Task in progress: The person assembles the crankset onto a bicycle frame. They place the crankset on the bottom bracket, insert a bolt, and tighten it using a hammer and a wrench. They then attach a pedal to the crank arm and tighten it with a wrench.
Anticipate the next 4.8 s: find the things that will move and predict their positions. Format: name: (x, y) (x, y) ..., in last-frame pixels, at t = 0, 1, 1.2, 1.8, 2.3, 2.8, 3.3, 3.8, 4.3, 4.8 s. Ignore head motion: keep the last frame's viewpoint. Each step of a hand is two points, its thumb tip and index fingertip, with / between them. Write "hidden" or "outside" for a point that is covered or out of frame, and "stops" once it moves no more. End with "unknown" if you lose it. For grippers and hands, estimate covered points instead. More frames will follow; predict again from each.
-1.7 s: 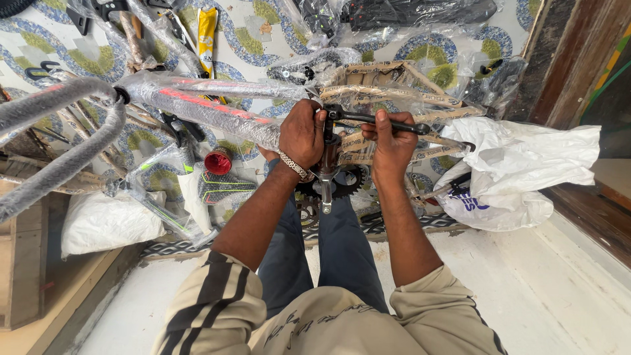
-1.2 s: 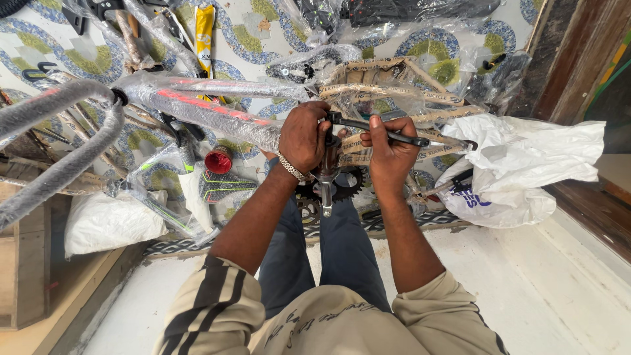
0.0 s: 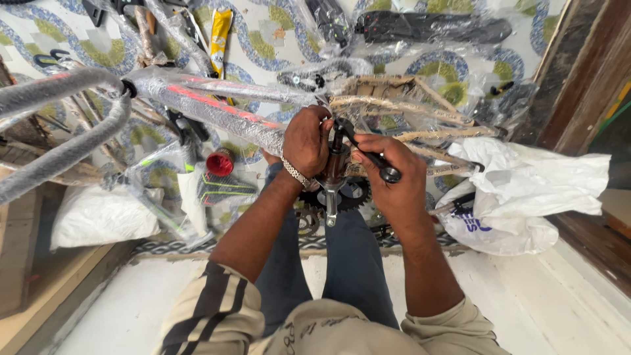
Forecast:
black crank arm: (367, 153) (371, 154) (370, 159) (376, 157) (367, 155) (321, 143) (311, 143) (297, 148) (305, 151) (313, 152)
silver cotter pin bolt: hidden hidden hidden (331, 133) (327, 140) (351, 151) (351, 138) stops
left hand: (330, 120)/(326, 117) (344, 137)/(343, 125) (345, 139)/(342, 128) (333, 138)/(331, 129) (330, 151)/(339, 125) (333, 136)/(327, 122) (327, 135)/(330, 121) (327, 139)/(329, 124) (332, 140)/(333, 124) (337, 141)/(337, 126)
right hand: (356, 153)/(365, 146) (359, 159)/(367, 151) (356, 161)/(363, 151) (368, 161)/(375, 154) (356, 156)/(365, 150) (345, 161)/(347, 138) (357, 145)/(354, 134) (349, 142)/(351, 133) (348, 144)/(349, 135) (348, 142)/(354, 131)

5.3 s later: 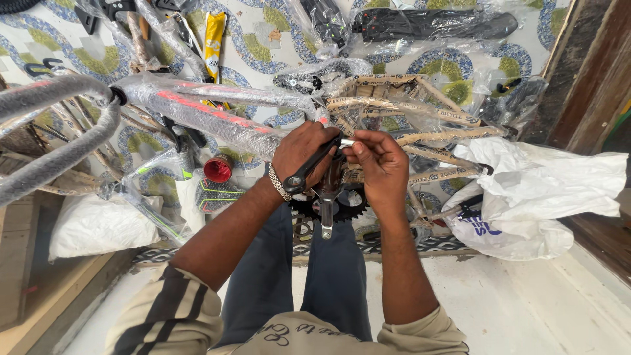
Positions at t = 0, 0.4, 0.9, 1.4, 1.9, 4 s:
black crank arm: (315, 161) (326, 164) (346, 167) (346, 167) (342, 168) (306, 133)
left hand: (334, 148)/(335, 131) (336, 155)/(339, 131) (331, 149)/(337, 128) (335, 148)/(340, 133) (332, 147)/(338, 132) (328, 129)/(327, 119)
right hand: (356, 144)/(355, 137) (356, 144)/(356, 138) (356, 142)/(359, 140) (359, 149)/(360, 142) (352, 149)/(354, 146) (397, 232)/(404, 222)

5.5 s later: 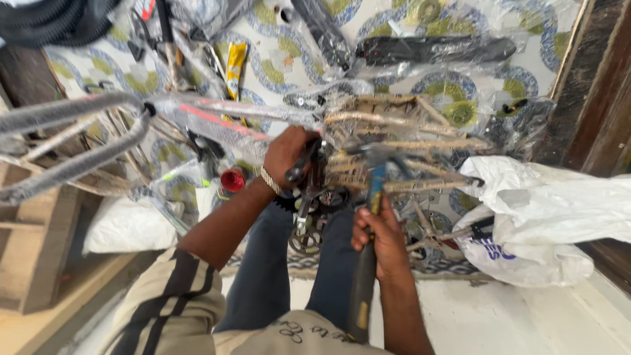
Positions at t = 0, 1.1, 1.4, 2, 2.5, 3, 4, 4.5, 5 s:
black crank arm: (305, 160) (303, 156) (289, 156) (290, 157) (283, 153) (273, 155) (273, 156) (283, 155) (315, 157)
claw hammer with blue and black handle: (371, 225) (520, 275) (374, 224) (409, 248) (345, 216) (345, 223) (430, 225) (396, 238) hidden
left hand: (313, 154)/(312, 132) (317, 154)/(294, 164) (300, 148)/(283, 161) (299, 148)/(281, 159) (290, 140)/(273, 155) (278, 140)/(265, 156) (283, 147)/(268, 157) (266, 159)/(272, 149) (281, 152)/(287, 143)
right hand: (365, 209)/(367, 184) (519, 260)/(483, 236) (384, 214)/(382, 195) (423, 221)/(415, 201) (365, 207)/(356, 210) (354, 203)/(347, 195) (423, 236)/(421, 227) (388, 223)/(397, 222) (354, 205)/(365, 194)

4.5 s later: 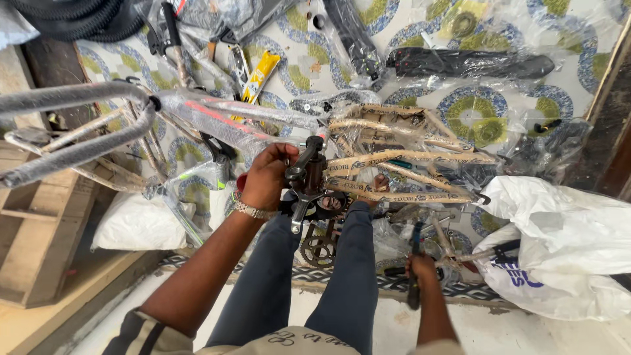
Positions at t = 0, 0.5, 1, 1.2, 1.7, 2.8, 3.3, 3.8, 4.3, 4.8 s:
black crank arm: (304, 160) (338, 164) (364, 163) (382, 152) (364, 146) stops
small silver nut: hidden hidden (307, 154) (313, 151) (331, 163) (334, 154) (334, 154) (335, 154) (338, 155) (335, 162)
black chainring with crank: (312, 205) (312, 205) (315, 206) (326, 211) (311, 209) stops
left hand: (285, 163)/(293, 152) (302, 157)/(309, 148) (310, 155)/(318, 144) (312, 156)/(322, 142) (329, 168)/(344, 151) (322, 160)/(328, 152) (330, 168)/(330, 162) (324, 155)/(326, 134) (327, 158)/(327, 127) (322, 160)/(330, 139)
right hand: (407, 242)/(416, 242) (382, 220)/(394, 208) (382, 170)/(385, 175) (420, 147)/(414, 150) (335, 172)/(339, 158) (340, 157)/(340, 152) (332, 172)/(333, 161) (336, 158)/(340, 151) (333, 159)/(343, 154) (330, 168)/(338, 157)

